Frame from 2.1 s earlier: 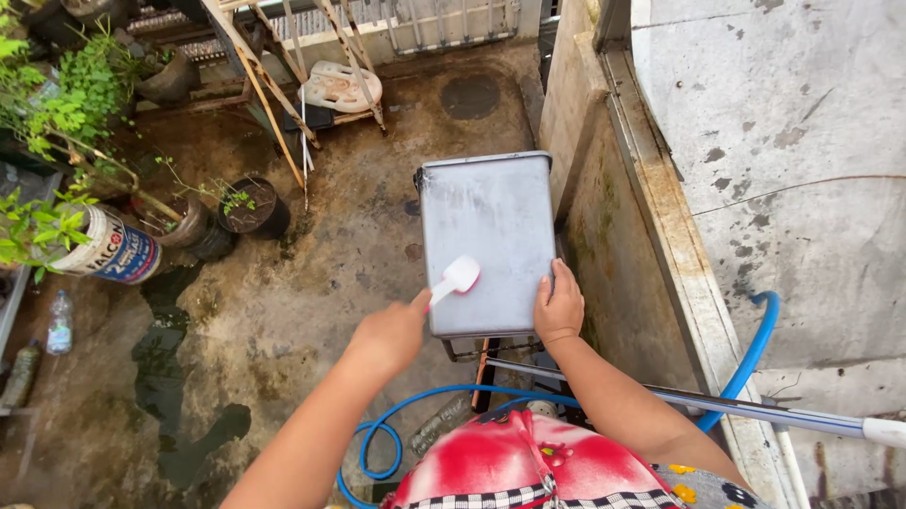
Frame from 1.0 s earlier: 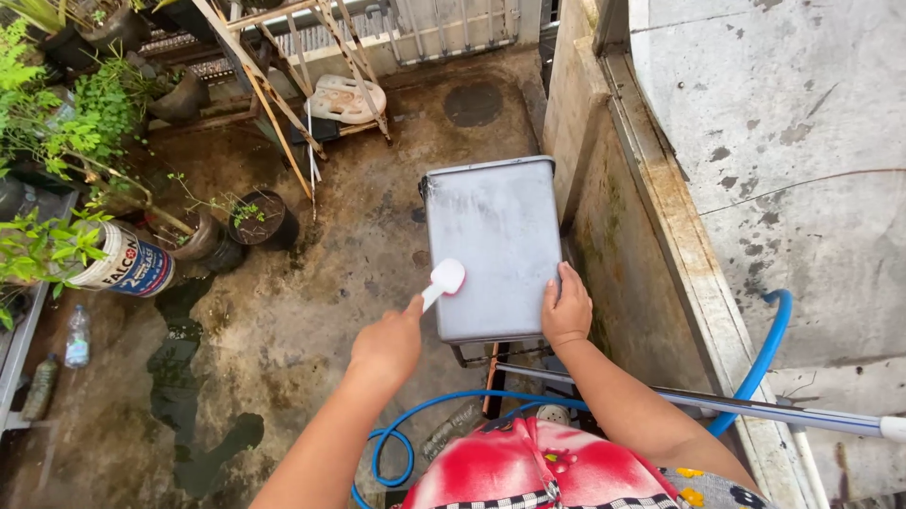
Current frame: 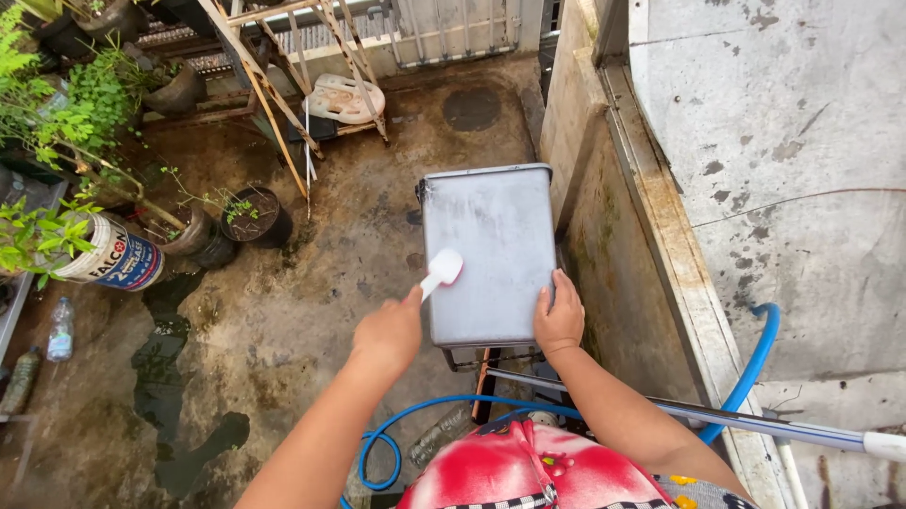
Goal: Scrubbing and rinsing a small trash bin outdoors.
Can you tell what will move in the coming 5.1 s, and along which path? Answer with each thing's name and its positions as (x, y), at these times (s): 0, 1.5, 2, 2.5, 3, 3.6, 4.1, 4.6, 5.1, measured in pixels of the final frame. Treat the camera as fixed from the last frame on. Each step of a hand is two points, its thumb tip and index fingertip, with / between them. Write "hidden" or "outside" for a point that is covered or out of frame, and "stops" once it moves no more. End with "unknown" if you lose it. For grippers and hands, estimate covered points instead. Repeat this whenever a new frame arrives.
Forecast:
white and pink scrub brush: (432, 281) (484, 245) (466, 270) (493, 244) (455, 284) (452, 292) (457, 238) (449, 286) (461, 234)
left hand: (404, 319)/(412, 291) (462, 275)/(470, 254) (441, 299)/(451, 277) (474, 275)/(480, 261) (429, 313)/(439, 291) (426, 330)/(436, 303) (440, 267)/(445, 251) (421, 324)/(432, 295) (443, 263)/(448, 243)

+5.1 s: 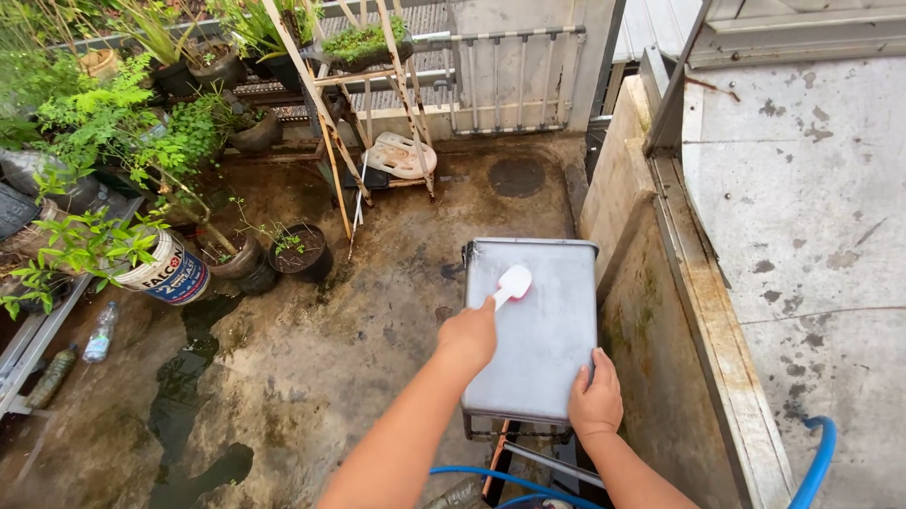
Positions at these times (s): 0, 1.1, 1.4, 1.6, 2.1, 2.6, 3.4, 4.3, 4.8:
small grey trash bin: (531, 328) (529, 327) (530, 323) (530, 325) (530, 322) (529, 324) (525, 318) (524, 305) (528, 304)
white and pink scrub brush: (503, 296) (516, 277) (517, 294) (478, 366) (531, 284) (456, 375) (495, 317) (475, 350) (530, 257)
left hand: (481, 323)/(487, 303) (497, 305)/(504, 283) (497, 330)/(502, 308) (441, 408)/(459, 375) (509, 314)/(517, 293) (430, 413)/(435, 381) (471, 355)/(475, 329) (447, 386)/(457, 361) (515, 280)/(520, 270)

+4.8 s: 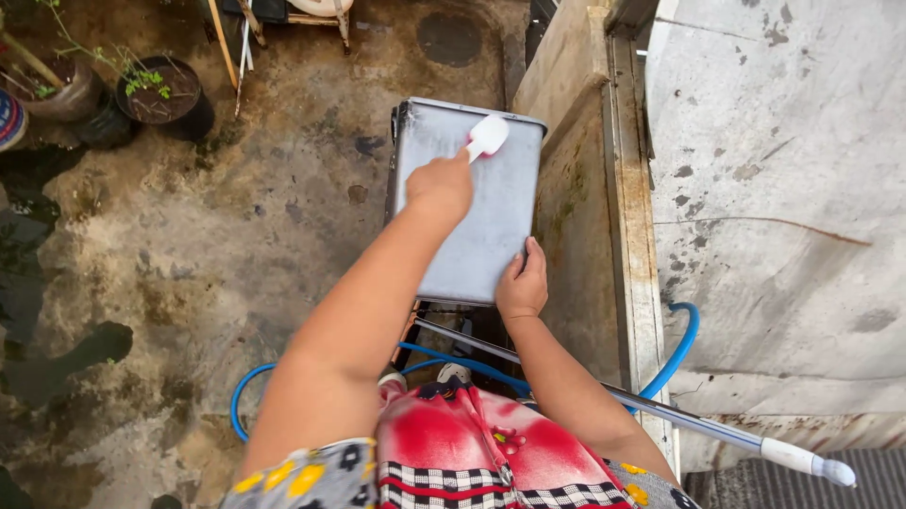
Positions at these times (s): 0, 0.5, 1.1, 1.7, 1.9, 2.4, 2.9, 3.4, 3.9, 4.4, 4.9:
white and pink scrub brush: (474, 148) (402, 258) (493, 151) (414, 256) (457, 196) (458, 210) (436, 228) (486, 191) (495, 209) (495, 205) (502, 200)
left hand: (455, 173)/(461, 163) (370, 298)/(383, 271) (472, 182)/(481, 164) (373, 297)/(391, 262) (425, 229)/(439, 203) (428, 246)/(442, 222) (408, 264)/(415, 236) (466, 238)/(467, 205) (462, 251)/(476, 221) (459, 251)/(476, 220) (463, 243)/(481, 212)
right hand: (518, 254)/(529, 236) (515, 253)/(527, 236) (516, 257)/(529, 239) (516, 257)/(528, 239) (517, 256)/(528, 239) (516, 257)/(527, 240) (514, 257)/(526, 239) (516, 257)/(526, 239) (655, 351)/(659, 342) (603, 413)/(606, 402) (609, 447)/(605, 447)

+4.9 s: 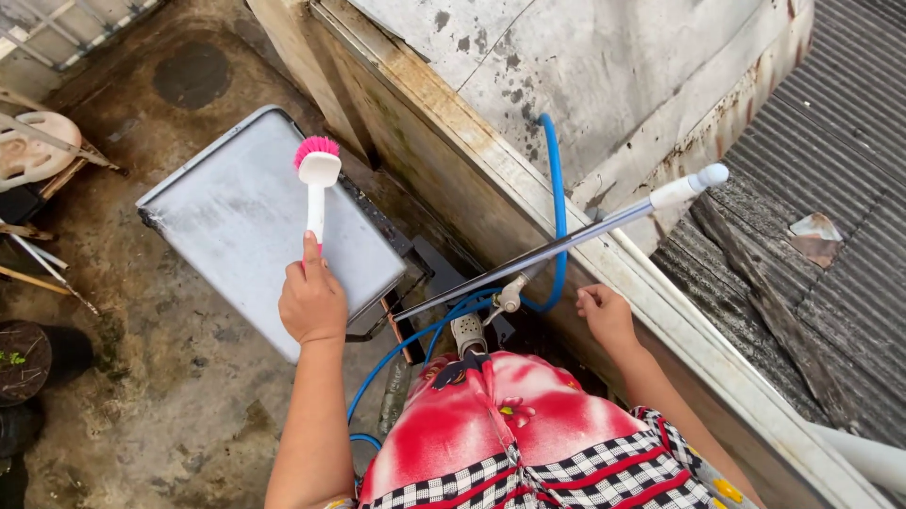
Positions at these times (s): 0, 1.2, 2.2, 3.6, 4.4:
small grey trash bin: (272, 230) (272, 230) (272, 230) (310, 258) (268, 218)
white and pink scrub brush: (316, 206) (316, 205) (323, 206) (301, 370) (252, 245)
blue garden hose: (559, 205) (559, 205) (559, 205) (559, 205) (510, 133)
left hand: (324, 265)/(307, 233) (328, 262)/(307, 232) (330, 265)/(312, 234) (309, 368)/(320, 359) (278, 259)/(274, 261)
right hand: (579, 291)/(578, 293) (497, 320)/(505, 326) (508, 334)/(521, 337) (310, 151)/(312, 138) (494, 153)/(513, 130)

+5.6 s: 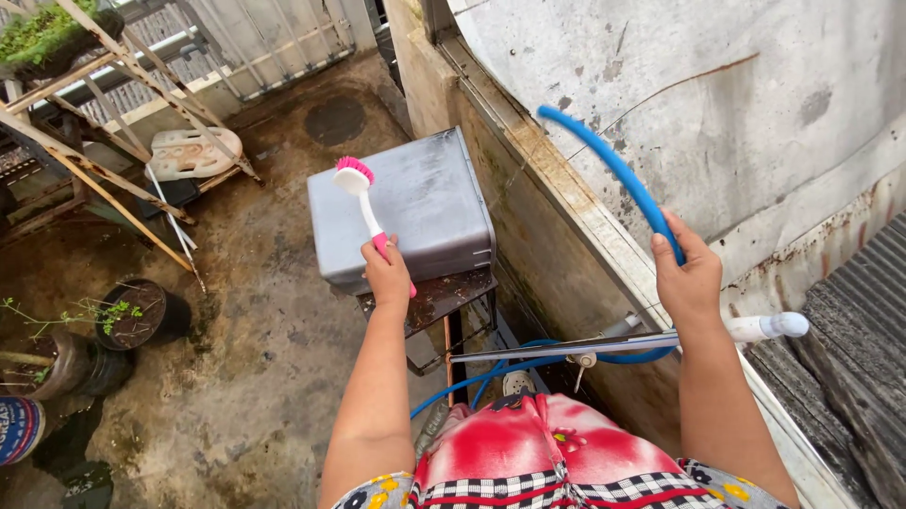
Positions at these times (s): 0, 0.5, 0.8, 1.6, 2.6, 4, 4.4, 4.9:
small grey trash bin: (402, 209) (404, 214) (407, 218) (402, 218) (406, 215) (401, 216) (399, 220) (399, 238)
white and pink scrub brush: (369, 219) (373, 224) (375, 226) (377, 247) (338, 262) (327, 252) (324, 270) (337, 309)
blue garden hose: (637, 191) (577, 238) (536, 188) (397, 246) (457, 217) (480, 198) (479, 182) (507, 194)
left hand: (387, 243)/(381, 243) (385, 239)/(382, 241) (384, 239)/(384, 240) (388, 264)/(378, 261) (366, 265)/(353, 270) (370, 247)/(318, 252) (368, 267)/(321, 271) (378, 305)/(339, 311)
right hand: (656, 236)/(667, 213) (629, 270)/(629, 244) (591, 224)/(597, 195) (492, 248)/(489, 220) (529, 240)/(530, 212) (535, 226)/(541, 200) (533, 214)/(539, 189) (560, 224)/(563, 201)

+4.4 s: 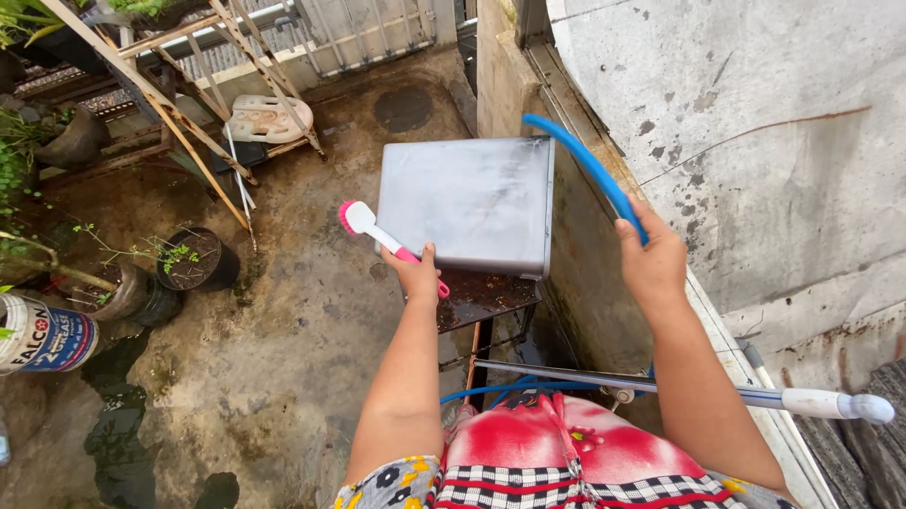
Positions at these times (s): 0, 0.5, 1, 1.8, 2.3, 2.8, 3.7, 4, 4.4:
small grey trash bin: (467, 206) (461, 225) (488, 237) (495, 222) (495, 222) (493, 217) (449, 210) (446, 204) (459, 204)
white and pink scrub brush: (388, 243) (390, 283) (409, 239) (416, 230) (442, 236) (489, 218) (400, 254) (424, 290) (399, 278)
blue garden hose: (602, 174) (617, 194) (554, 211) (589, 212) (605, 196) (594, 233) (623, 231) (616, 242) (597, 223)
left hand: (430, 247)/(384, 243) (430, 286)/(391, 285) (442, 238)/(426, 244) (454, 217)/(427, 227) (510, 256)/(432, 237) (523, 294)/(499, 229) (448, 284)/(420, 259) (460, 298)/(433, 279) (450, 289)/(449, 272)
right hand: (616, 221)/(626, 197) (642, 236)/(649, 213) (574, 247)/(582, 226) (631, 262)/(633, 238) (635, 253)/(644, 228) (626, 283)/(636, 254) (658, 284)/(663, 258) (650, 286)/(653, 261) (638, 280)/(638, 250)

